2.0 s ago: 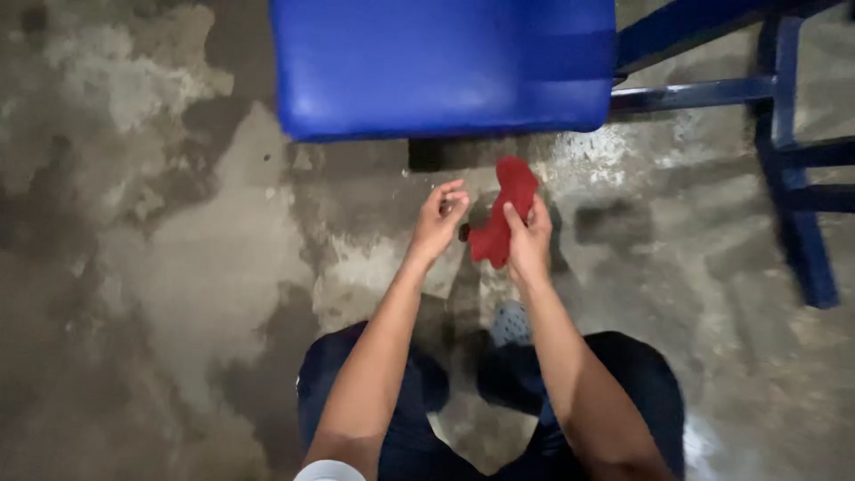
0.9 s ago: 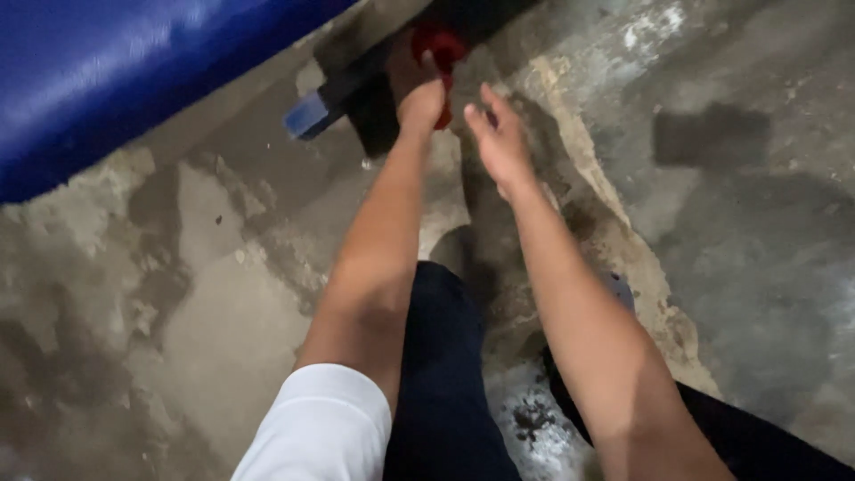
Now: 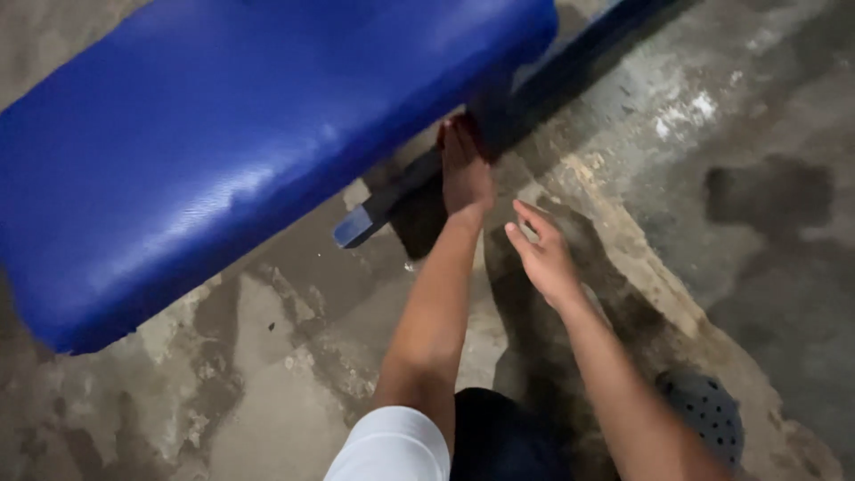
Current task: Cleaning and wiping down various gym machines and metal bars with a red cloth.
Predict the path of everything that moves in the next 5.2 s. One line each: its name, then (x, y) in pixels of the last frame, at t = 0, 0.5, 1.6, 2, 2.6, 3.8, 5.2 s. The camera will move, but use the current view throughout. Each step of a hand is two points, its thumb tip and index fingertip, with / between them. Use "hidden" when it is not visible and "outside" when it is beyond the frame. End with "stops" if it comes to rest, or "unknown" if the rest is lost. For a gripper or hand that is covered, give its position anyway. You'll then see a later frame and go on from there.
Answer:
red cloth: (472, 131) hidden (358, 216) (374, 249) (561, 182) (610, 38) hidden
left hand: (484, 165)/(461, 126) (472, 156)/(453, 125) (353, 226)/(349, 204) (384, 251)/(359, 234) (549, 214)/(550, 185) outside outside
right hand: (509, 226)/(516, 201) (500, 227)/(508, 204) (472, 255)/(477, 234) (480, 247)/(482, 227) (562, 181)/(568, 163) outside (555, 107)/(552, 86)

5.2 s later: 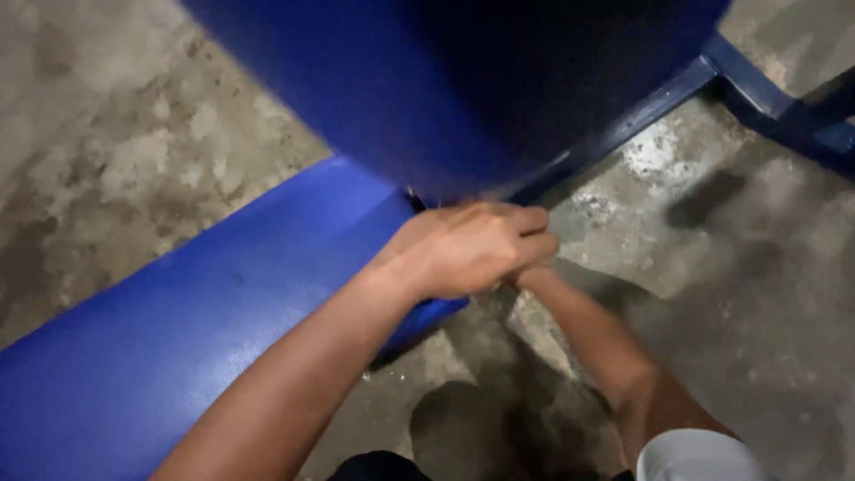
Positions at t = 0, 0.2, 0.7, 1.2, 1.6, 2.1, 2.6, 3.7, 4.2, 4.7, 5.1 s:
red cloth: hidden (575, 179) (552, 180) (531, 180) (539, 236) (538, 157) (568, 159) (583, 119) (554, 161) (587, 131) (484, 264)
left hand: (509, 266)/(529, 252) (514, 251)/(537, 246) (513, 260)/(530, 247) (511, 240)/(521, 233) (535, 224)/(539, 217) (535, 236)/(533, 215) (535, 245)/(529, 221) (549, 238)/(540, 215) (536, 225)/(533, 205) (535, 220)/(528, 203) (545, 212)/(548, 195)
right hand: (491, 252)/(489, 233) (529, 221)/(532, 197) (466, 245)/(466, 222) (508, 207)/(505, 194) (473, 230)/(467, 211) (531, 199)/(535, 161) (525, 198)/(536, 154) (578, 150)/(590, 113) (500, 189)/(524, 164) (548, 142)/(588, 127) (465, 241)/(484, 212)

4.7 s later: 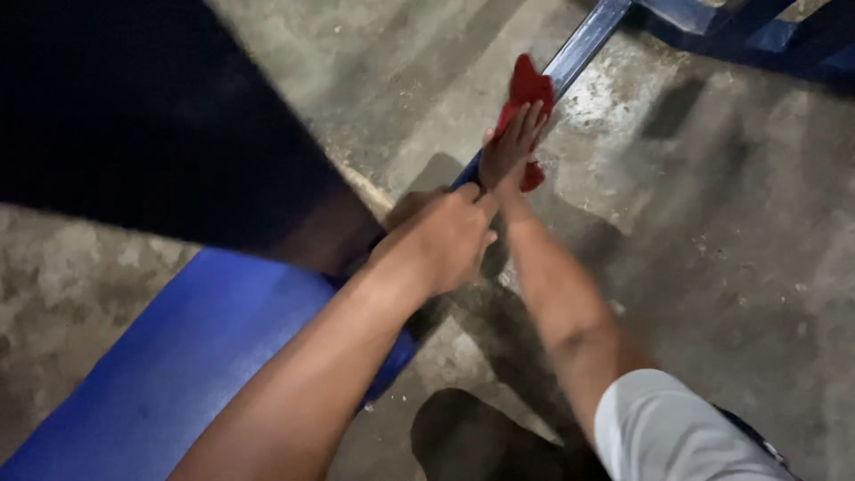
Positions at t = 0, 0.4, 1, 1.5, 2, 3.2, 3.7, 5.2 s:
red cloth: (528, 107) (463, 274) (437, 322) hidden hidden hidden hidden hidden
left hand: (490, 239)/(479, 221) (497, 230)/(497, 208) (495, 238)/(500, 217) unknown
right hand: (490, 129)/(527, 103) (436, 255)/(446, 221) (448, 324)/(431, 315) outside unknown

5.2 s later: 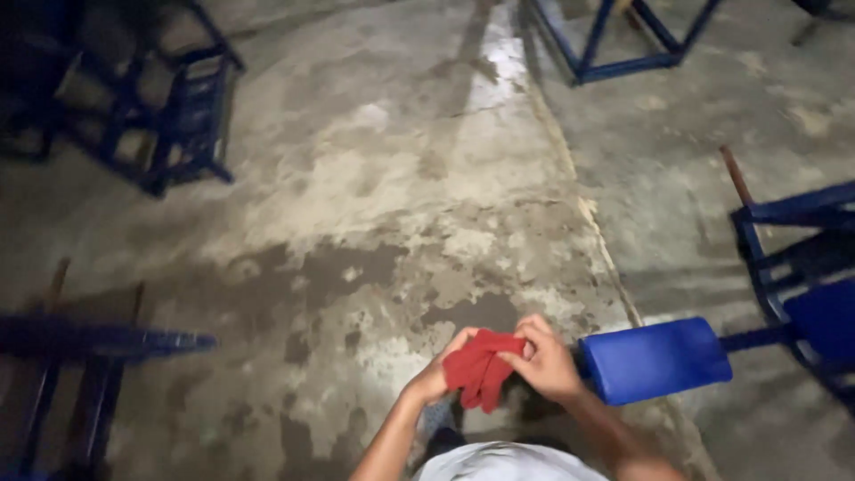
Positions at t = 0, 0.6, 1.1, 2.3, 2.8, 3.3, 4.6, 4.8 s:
red cloth: (481, 365) (561, 233) (575, 133) (712, 21) outside outside outside outside
left hand: (480, 349)/(490, 337) (513, 242)/(517, 251) (529, 117)/(537, 119) (690, 3)/(710, 17) outside outside outside outside
right hand: (504, 356)/(515, 344) (594, 218)/(601, 213) (607, 136)/(618, 133) (739, 26)/(756, 24) (771, 7)/(787, 4) outside outside outside

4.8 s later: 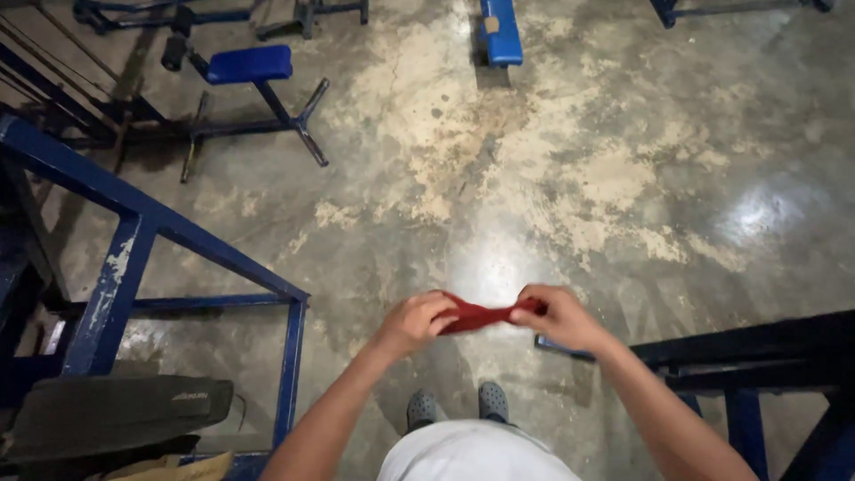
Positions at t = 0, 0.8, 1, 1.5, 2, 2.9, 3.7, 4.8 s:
red cloth: (481, 315) (466, 345) (479, 338) (488, 247) (471, 338) (513, 215) (512, 320) (407, 234)
left hand: (452, 318)/(455, 309) (414, 338)/(414, 332) (417, 330)/(417, 325) (429, 236)/(436, 227) (435, 302)/(441, 300) (424, 213)/(426, 203) (461, 320)/(462, 312) (362, 238)/(356, 234)
right hand: (517, 313)/(521, 311) (536, 337)/(545, 329) (537, 331)/(542, 324) (569, 232)/(564, 223) (524, 306)/(521, 304) (593, 211)/(596, 206) (560, 329)/(562, 325) (460, 239)/(461, 230)

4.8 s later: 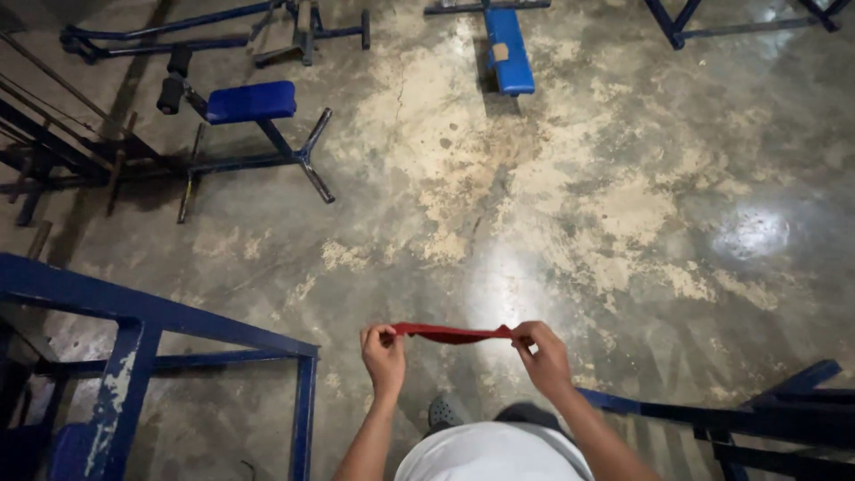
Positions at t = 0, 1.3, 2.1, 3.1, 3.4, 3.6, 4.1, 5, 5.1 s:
red cloth: (452, 333) (393, 103) (350, 22) outside outside outside outside outside outside
left hand: (398, 334)/(392, 331) (354, 129)/(353, 130) (317, 35)/(318, 37) outside outside outside outside outside outside
right hand: (514, 341)/(516, 333) (429, 78)/(429, 70) (375, 7)/(373, 1) outside outside outside outside outside outside

